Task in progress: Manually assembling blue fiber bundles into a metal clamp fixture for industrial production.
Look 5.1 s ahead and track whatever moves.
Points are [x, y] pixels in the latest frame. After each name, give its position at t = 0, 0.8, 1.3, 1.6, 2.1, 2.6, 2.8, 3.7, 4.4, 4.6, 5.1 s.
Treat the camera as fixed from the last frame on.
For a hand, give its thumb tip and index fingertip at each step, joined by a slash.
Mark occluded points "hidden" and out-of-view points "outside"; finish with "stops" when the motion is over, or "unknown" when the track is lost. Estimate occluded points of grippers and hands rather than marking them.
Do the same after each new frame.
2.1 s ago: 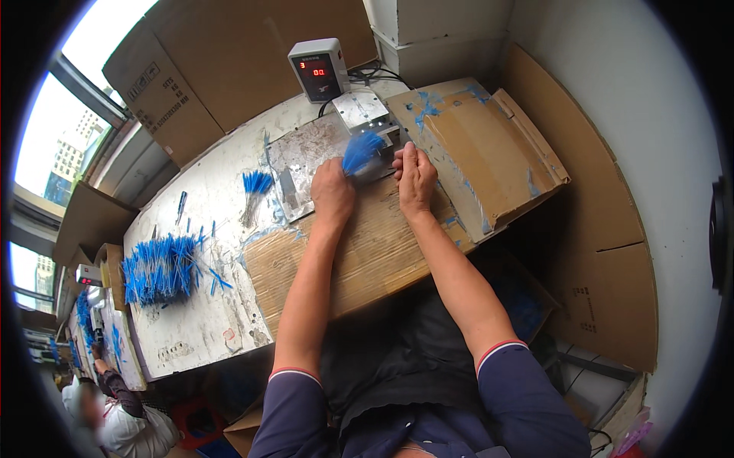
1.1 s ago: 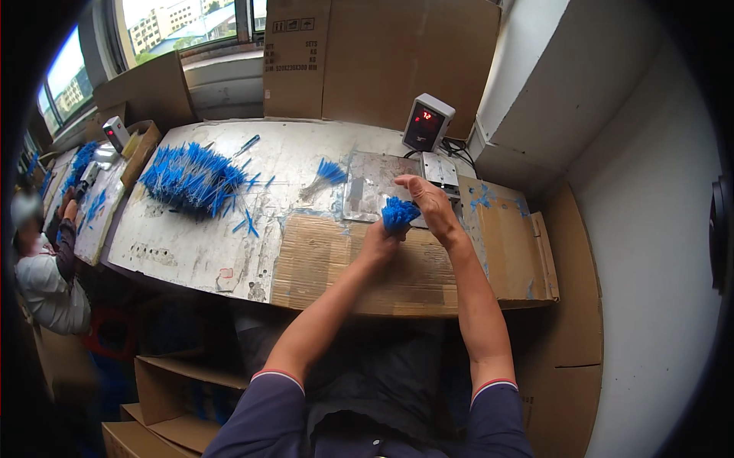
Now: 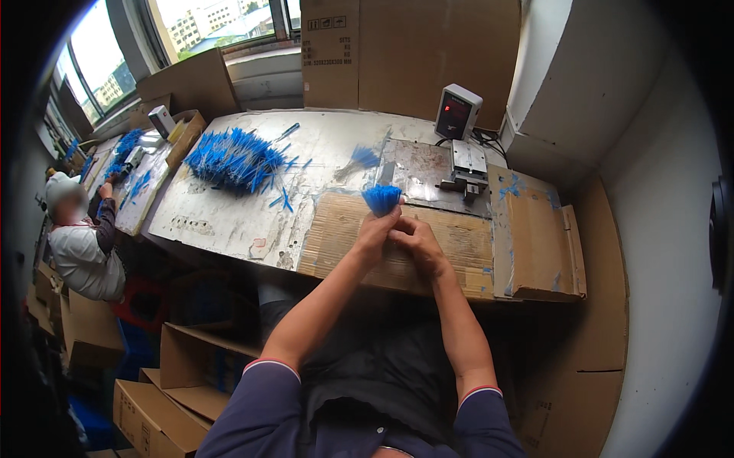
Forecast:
bundle of blue-tipped wire brushes: [382, 207] [380, 223] [394, 221] [402, 219] [416, 217] [394, 236] [368, 249] [327, 259] [174, 236] [203, 244] [231, 260]
left hand: [394, 205]/[398, 200] [390, 211]/[392, 192] [428, 200]/[418, 189] [421, 195]/[416, 186] [395, 199]/[378, 191] [386, 263]/[385, 243] [361, 275]/[370, 263] [328, 274]/[331, 286] [197, 253]/[205, 263] [213, 258]/[217, 269] [223, 266]/[227, 277]
right hand: [393, 231]/[388, 222] [379, 245]/[372, 243] [389, 240]/[387, 240] [396, 241]/[395, 242] [401, 224]/[393, 226] [380, 243]/[375, 233] [350, 259]/[348, 247] [337, 269]/[329, 266] [346, 260]/[336, 257] [347, 261]/[337, 259] [342, 265]/[333, 263]

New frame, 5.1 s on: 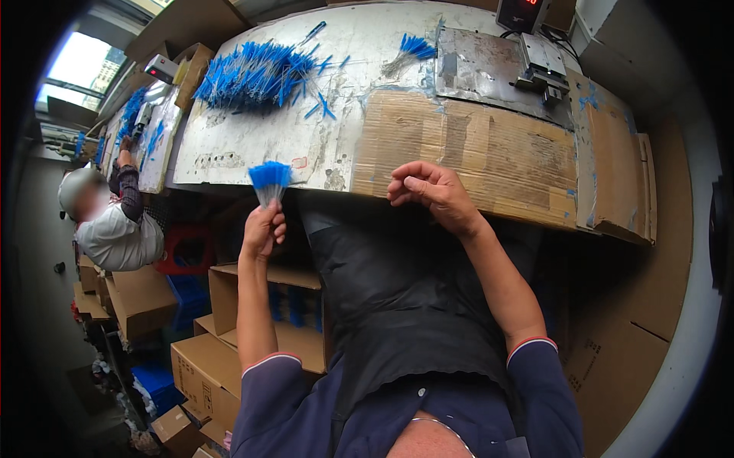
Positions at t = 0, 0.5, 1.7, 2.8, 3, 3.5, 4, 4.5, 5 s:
bundle of blue-tipped wire brushes: [270, 189] [264, 185] [233, 173] [438, 221] [434, 224] [433, 227] [432, 224] [425, 231] [421, 237]
left hand: [262, 198]/[268, 209] [246, 200]/[245, 202] [247, 186]/[250, 195] [392, 206]/[401, 203] [397, 209]/[405, 212] [400, 210]/[406, 213] [410, 218]/[406, 216] [413, 230]/[418, 227] [416, 235]/[406, 223]
right hand: [411, 180]/[398, 177] [411, 198]/[400, 193] [404, 234]/[403, 230] [420, 232]/[419, 230] [417, 237]/[416, 235] [415, 241]/[413, 236] [424, 231]/[415, 229] [420, 239]/[408, 234] [418, 249]/[404, 236]

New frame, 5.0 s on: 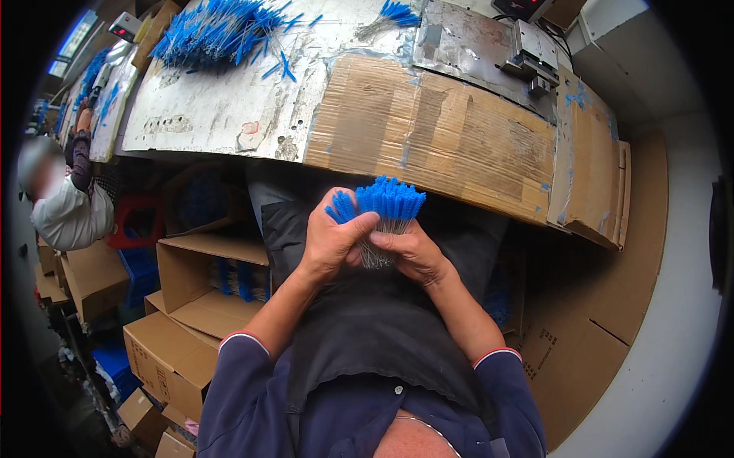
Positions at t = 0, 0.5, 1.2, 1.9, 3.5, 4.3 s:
bundle of blue-tipped wire brushes: [377, 219] [378, 220] [373, 219] [377, 225] [376, 233] [353, 233]
left hand: [372, 216]/[361, 202] [370, 212]/[365, 203] [362, 212]/[358, 204] [371, 223]/[371, 212] [387, 231]/[382, 221] [370, 236]/[368, 208]
right hand: [374, 233]/[359, 217] [377, 229]/[359, 216] [372, 231]/[363, 213] [387, 232]/[356, 225] [370, 256]/[365, 252] [341, 261]/[340, 265]

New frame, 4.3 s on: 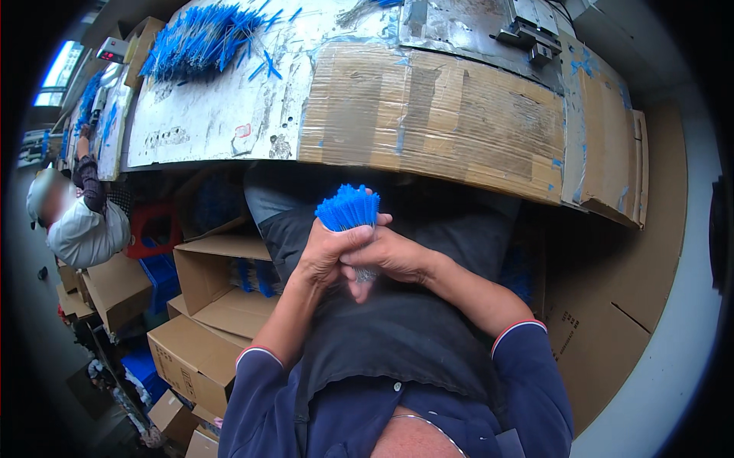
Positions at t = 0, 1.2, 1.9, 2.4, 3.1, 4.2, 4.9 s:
bundle of blue-tipped wire brushes: [354, 227] [355, 257] [363, 244] [364, 237] [333, 269] [284, 216] [240, 217]
left hand: [370, 229]/[369, 199] [393, 278]/[391, 261] [389, 264]/[389, 257] [388, 251]/[382, 234] [346, 289]/[345, 275] [292, 226]/[293, 211] [244, 226]/[240, 211]
right hand: [343, 257]/[343, 261] [345, 267]/[329, 239] [349, 258]/[347, 233] [345, 211]/[356, 214] [338, 259]/[312, 251] [297, 237]/[301, 225] [263, 254]/[255, 211]

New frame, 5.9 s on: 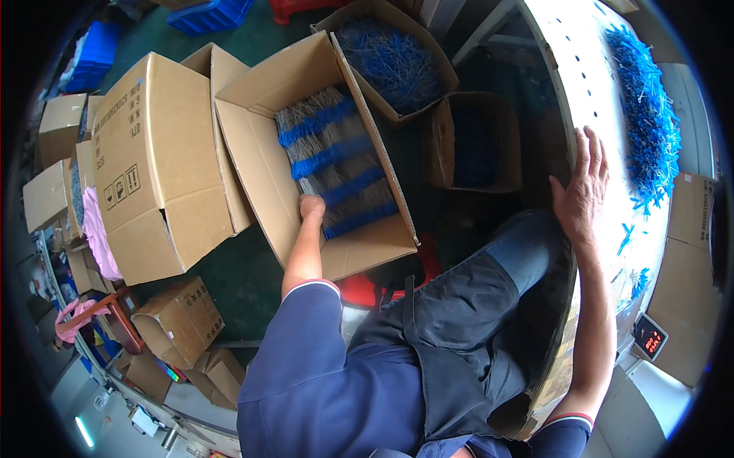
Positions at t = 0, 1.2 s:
left hand: [318, 195]/[308, 198] [315, 213]/[312, 203]

